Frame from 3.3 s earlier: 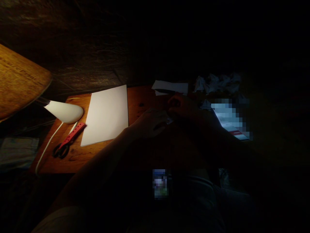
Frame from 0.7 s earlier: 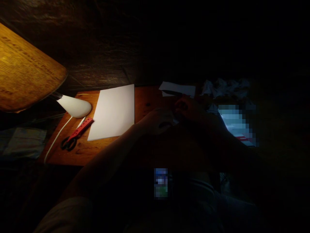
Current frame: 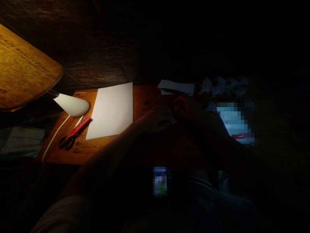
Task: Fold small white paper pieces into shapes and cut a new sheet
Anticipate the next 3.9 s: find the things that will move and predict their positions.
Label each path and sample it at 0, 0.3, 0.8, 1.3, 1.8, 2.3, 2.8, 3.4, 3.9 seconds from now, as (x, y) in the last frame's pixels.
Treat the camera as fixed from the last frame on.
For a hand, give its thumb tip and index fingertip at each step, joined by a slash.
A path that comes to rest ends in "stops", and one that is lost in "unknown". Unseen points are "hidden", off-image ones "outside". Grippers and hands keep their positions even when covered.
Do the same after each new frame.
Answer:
small folded white paper: (173, 120) (173, 120) (174, 119) (173, 120) (174, 119) (174, 120) (173, 120) (173, 118) (170, 112)
left hand: (167, 124)/(171, 125) (167, 124)/(171, 125) (167, 124)/(171, 125) (167, 124)/(171, 125) (167, 124)/(172, 125) (166, 124)/(172, 124) (166, 124)/(171, 124) (166, 123)/(172, 124) (167, 115)/(167, 108)

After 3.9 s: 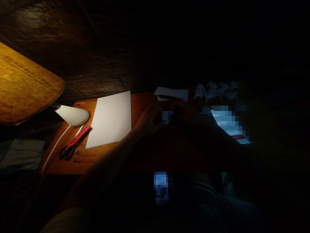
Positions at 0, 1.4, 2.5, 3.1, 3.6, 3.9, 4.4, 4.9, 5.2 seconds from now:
left hand: (164, 120)/(164, 114) (161, 120)/(165, 116) (163, 117)/(163, 115) (163, 121)/(165, 118) (162, 122)/(167, 122) stops
right hand: (172, 117)/(171, 112) (168, 124)/(167, 124) (163, 116)/(164, 114) (170, 114)/(169, 112) (171, 114)/(170, 115) (170, 115)/(171, 115) (171, 116)/(170, 115) (172, 117)/(167, 116) (173, 116)/(168, 118)

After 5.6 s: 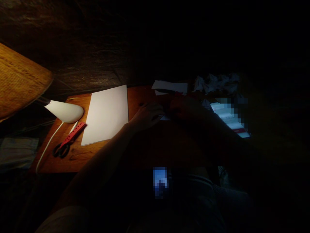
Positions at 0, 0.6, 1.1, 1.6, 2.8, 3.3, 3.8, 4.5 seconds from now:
right hand: (173, 112)/(168, 115) (174, 111)/(167, 113) (175, 112)/(168, 114) (174, 112)/(168, 114) (177, 108)/(170, 109) (179, 115)/(170, 118) stops

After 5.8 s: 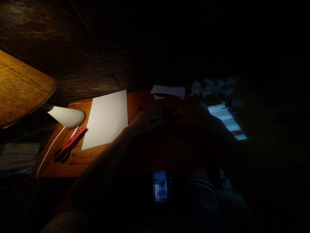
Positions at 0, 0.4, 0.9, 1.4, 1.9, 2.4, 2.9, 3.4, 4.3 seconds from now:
right hand: (177, 120)/(169, 121) (176, 119)/(171, 121) (172, 114)/(167, 114) (170, 112)/(167, 113) (169, 112)/(167, 113) (169, 113)/(168, 114) (169, 113)/(168, 114) (169, 113)/(167, 113) (169, 113)/(166, 110)

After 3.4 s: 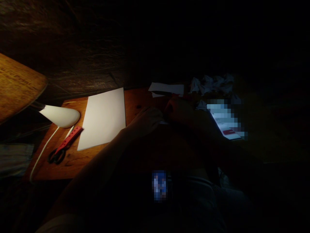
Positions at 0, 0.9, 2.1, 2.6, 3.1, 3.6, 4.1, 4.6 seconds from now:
left hand: (158, 122)/(162, 122) (158, 122)/(164, 121) (156, 122)/(164, 119) (157, 122)/(164, 119) (156, 122)/(163, 121) (156, 123)/(166, 119) (157, 122)/(166, 119) (155, 113)/(161, 113)
right hand: (167, 111)/(166, 111) (167, 112)/(164, 108) (169, 112)/(164, 109) (168, 111)/(164, 109) (169, 112)/(164, 108) (168, 117)/(164, 109) (170, 110)/(166, 105) (166, 114)/(162, 112)

